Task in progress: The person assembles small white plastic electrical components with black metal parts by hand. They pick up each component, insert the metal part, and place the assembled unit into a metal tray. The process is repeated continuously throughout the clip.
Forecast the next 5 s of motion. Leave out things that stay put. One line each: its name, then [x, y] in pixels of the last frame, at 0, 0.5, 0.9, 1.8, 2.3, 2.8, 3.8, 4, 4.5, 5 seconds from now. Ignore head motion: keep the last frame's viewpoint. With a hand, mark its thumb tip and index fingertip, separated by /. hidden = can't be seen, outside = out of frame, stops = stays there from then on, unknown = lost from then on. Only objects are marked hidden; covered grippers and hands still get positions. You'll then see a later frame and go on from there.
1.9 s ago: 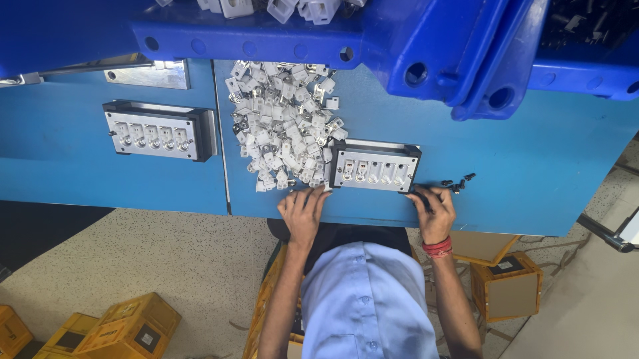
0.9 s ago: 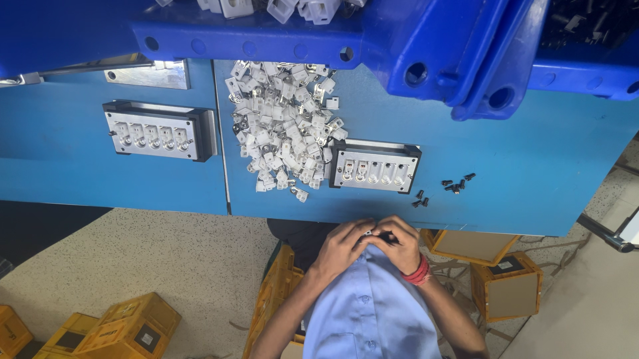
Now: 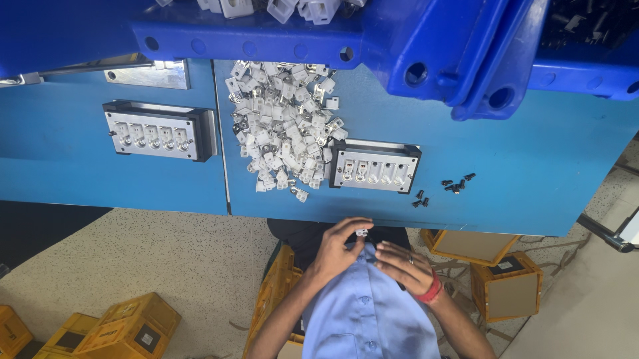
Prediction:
metal tweezers: [376, 247] [411, 238] [435, 231] hidden hidden [372, 244] hidden hidden [437, 211] [393, 240]
white plastic component: [361, 232] [368, 209] [375, 172] stops
white plastic component: [300, 194] [300, 194] [300, 194] [351, 230] [358, 229] [356, 233] [391, 176] stops
white plastic component: hidden hidden hidden [315, 184] [315, 184] [315, 184] [315, 184] [316, 185] [362, 224] [368, 235]
small black metal part: [419, 194] [419, 194] [419, 194] [388, 215] [371, 226] hidden hidden hidden hidden hidden
small black metal part: [425, 201] [425, 201] [425, 201] [425, 201] [425, 201] [425, 201] hidden hidden [424, 202] [376, 232]
left hand: [362, 237]/[370, 224] [370, 216]/[370, 199] [373, 189]/[368, 167] [356, 231]/[351, 223] [363, 234]/[366, 219] [360, 235]/[364, 220] [319, 196]/[313, 185] [316, 193]/[311, 185] [364, 228]/[360, 219] [366, 239]/[374, 224]
right hand: [380, 272]/[379, 263] [396, 266]/[399, 260] [436, 235]/[439, 230] [387, 245]/[383, 236] [383, 233]/[379, 226] [383, 268]/[377, 258] [387, 188]/[398, 170] [400, 189]/[409, 172] [423, 207]/[428, 198] [376, 239]/[380, 232]

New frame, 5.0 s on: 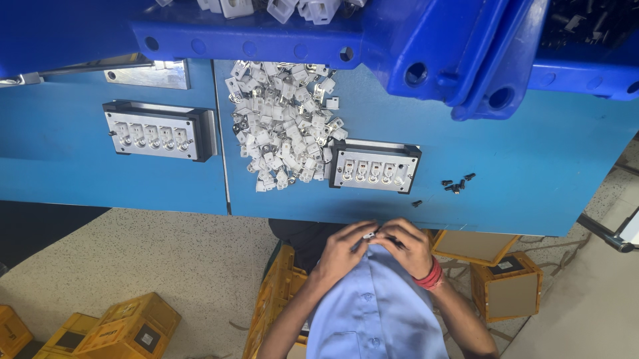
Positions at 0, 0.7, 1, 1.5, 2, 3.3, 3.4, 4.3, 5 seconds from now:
five-slot metal tray: [374, 171] [374, 171] [374, 171] [374, 171] [367, 184] [97, 147] stops
metal tweezers: [393, 240] [387, 259] [387, 259] hidden hidden [424, 210] [423, 210] [394, 234] [430, 212]
white plastic component: [374, 172] [374, 172] [374, 172] [374, 172] [367, 184] hidden hidden hidden hidden
white plastic component: [387, 173] [387, 173] [387, 173] [387, 173] [381, 188] hidden hidden hidden hidden
white plastic component: [368, 235] [361, 235] [365, 235] [401, 178] [395, 191] hidden hidden hidden hidden
small black metal part: [416, 203] [416, 203] [416, 203] [416, 203] [416, 203] [415, 203] [408, 206] [374, 230] hidden
left hand: [367, 239]/[375, 224] [363, 238]/[370, 221] [368, 238]/[373, 220] [364, 208]/[363, 190] [354, 198]/[352, 188] [321, 189]/[319, 177] [320, 182]/[320, 170] [369, 239]/[371, 222] [374, 236]/[377, 218]
right hand: [376, 239]/[381, 232] [388, 273]/[382, 262] [387, 269]/[384, 259] [394, 190]/[406, 175] [406, 204]/[429, 177] [407, 211]/[422, 199] [407, 209]/[419, 200] [381, 235]/[381, 226] [388, 259]/[383, 249]

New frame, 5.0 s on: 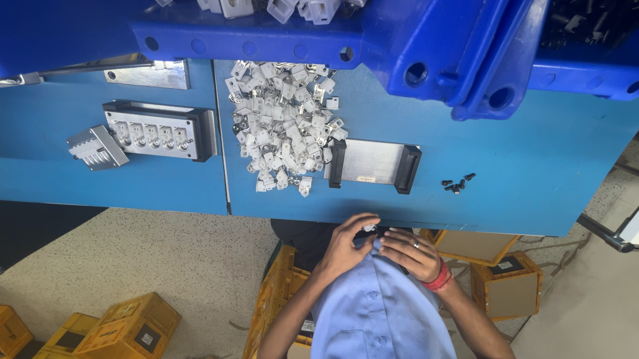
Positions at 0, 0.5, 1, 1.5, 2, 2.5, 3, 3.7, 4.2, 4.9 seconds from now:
five-slot metal tray: hidden hidden [167, 184] [167, 184] [167, 184] [167, 184] [182, 185] [377, 171] stops
metal tweezers: [431, 212] [454, 198] [426, 218] [395, 239] [389, 261] hidden hidden hidden hidden hidden
white plastic component: [369, 227] [366, 219] [365, 210] [365, 210] [365, 210] [365, 210] [365, 210] [366, 211] [366, 212] [390, 172]
white plastic component: [305, 185] [305, 185] [308, 182] [335, 206] [365, 232] [380, 245] [412, 231] [426, 213] [402, 175] [402, 175]
left hand: [375, 236]/[378, 218] [370, 229]/[375, 210] [314, 189]/[307, 179] [372, 243]/[375, 228] [366, 237]/[372, 219] [365, 263]/[368, 225] [210, 198]/[207, 172] [380, 191]/[398, 162] [371, 219]/[369, 203] [303, 195]/[300, 183]
right hand: [389, 259]/[384, 249] [439, 192]/[454, 181] [400, 221]/[395, 214] [376, 240]/[383, 232] [394, 274]/[388, 263] [373, 256]/[381, 235] [403, 239]/[414, 225] [417, 218]/[430, 204] [395, 207]/[410, 186] [398, 189]/[407, 169]

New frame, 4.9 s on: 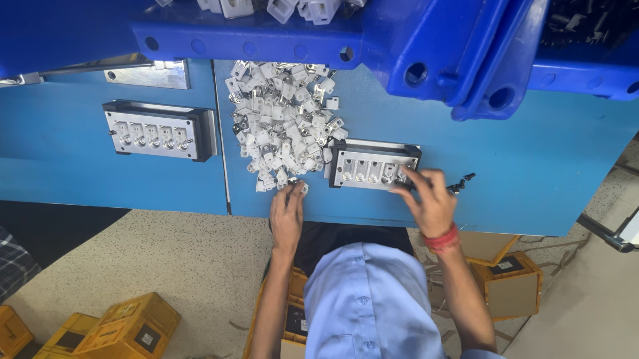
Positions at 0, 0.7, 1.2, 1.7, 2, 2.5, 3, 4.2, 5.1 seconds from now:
metal tweezers: hidden [452, 205] [365, 226] [356, 234] [351, 238] [341, 246] [339, 249] hidden [465, 205]
white plastic component: [302, 187] [351, 220] [348, 222] [333, 219] [323, 218] [318, 219] [321, 221] [371, 209] [375, 173]
left hand: [303, 196]/[299, 184] [354, 225]/[348, 220] [348, 224]/[352, 208] [334, 224]/[338, 211] [332, 221]/[332, 208] [326, 220]/[327, 208] [328, 224]/[330, 211] [321, 227]/[306, 202] [303, 201]/[292, 191]
right hand: [398, 190]/[407, 170] [435, 198]/[444, 193] [354, 228]/[357, 217] [334, 221]/[345, 212] [345, 221]/[341, 213] [345, 248]/[333, 244] [343, 254]/[333, 247] [363, 220]/[373, 202] [449, 193]/[460, 192]

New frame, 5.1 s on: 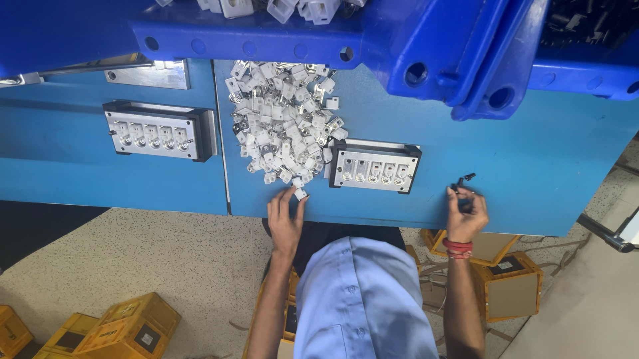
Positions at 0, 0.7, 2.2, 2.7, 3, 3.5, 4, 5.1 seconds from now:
metal tweezers: [464, 203] [365, 234] hidden hidden hidden [476, 197] [434, 206] [354, 227]
white plastic component: [300, 193] [330, 221] [350, 227] [350, 228] [361, 169] stops
white plastic component: hidden hidden hidden hidden hidden hidden [271, 182] [337, 226]
left hand: [303, 200]/[292, 190] [337, 224]/[328, 226] [351, 231]/[357, 216] [351, 232]/[357, 215] [365, 192]/[360, 175] [297, 191]/[280, 179] [281, 192]/[274, 182] [345, 231]/[340, 212]
right hand: [448, 192]/[459, 191] [348, 232]/[350, 226] [378, 250]/[377, 242] [366, 259]/[369, 248] [411, 245]/[421, 238] [461, 190]/[470, 183] [418, 199]/[421, 192] [336, 233]/[345, 220]

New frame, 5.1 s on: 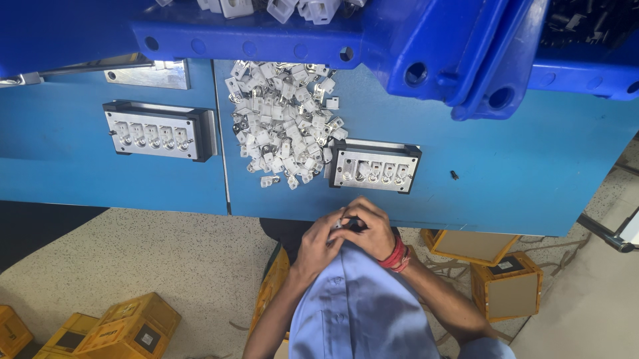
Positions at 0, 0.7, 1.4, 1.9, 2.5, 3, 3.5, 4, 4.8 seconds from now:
five-slot metal tray: [375, 171] [375, 171] [375, 171] [375, 171] [231, 188] [87, 134] stops
metal tweezers: [354, 226] [377, 265] [430, 210] [448, 205] [464, 184] [461, 189] [401, 223] [348, 239] hidden
white plastic component: [337, 225] [346, 231] [349, 168] [348, 168] hidden hidden hidden hidden hidden
white plastic component: [269, 182] [269, 182] [269, 182] [269, 182] [269, 182] [269, 182] [268, 181] [300, 200] [358, 235]
left hand: [345, 231]/[340, 211] [345, 233]/[353, 218] [368, 184]/[354, 158] [368, 202]/[364, 190] [233, 211]/[220, 199] [84, 148]/[95, 140] [280, 186]/[257, 183] [342, 238]/[342, 225] [360, 239]/[364, 224]
right hand: [336, 233]/[345, 220] [366, 261]/[361, 252] [428, 209]/[429, 205] [448, 199]/[442, 194] [449, 173]/[458, 169] [448, 181]/[456, 176] [382, 225]/[390, 215] [339, 244]/[350, 234] [384, 253]/[382, 245]

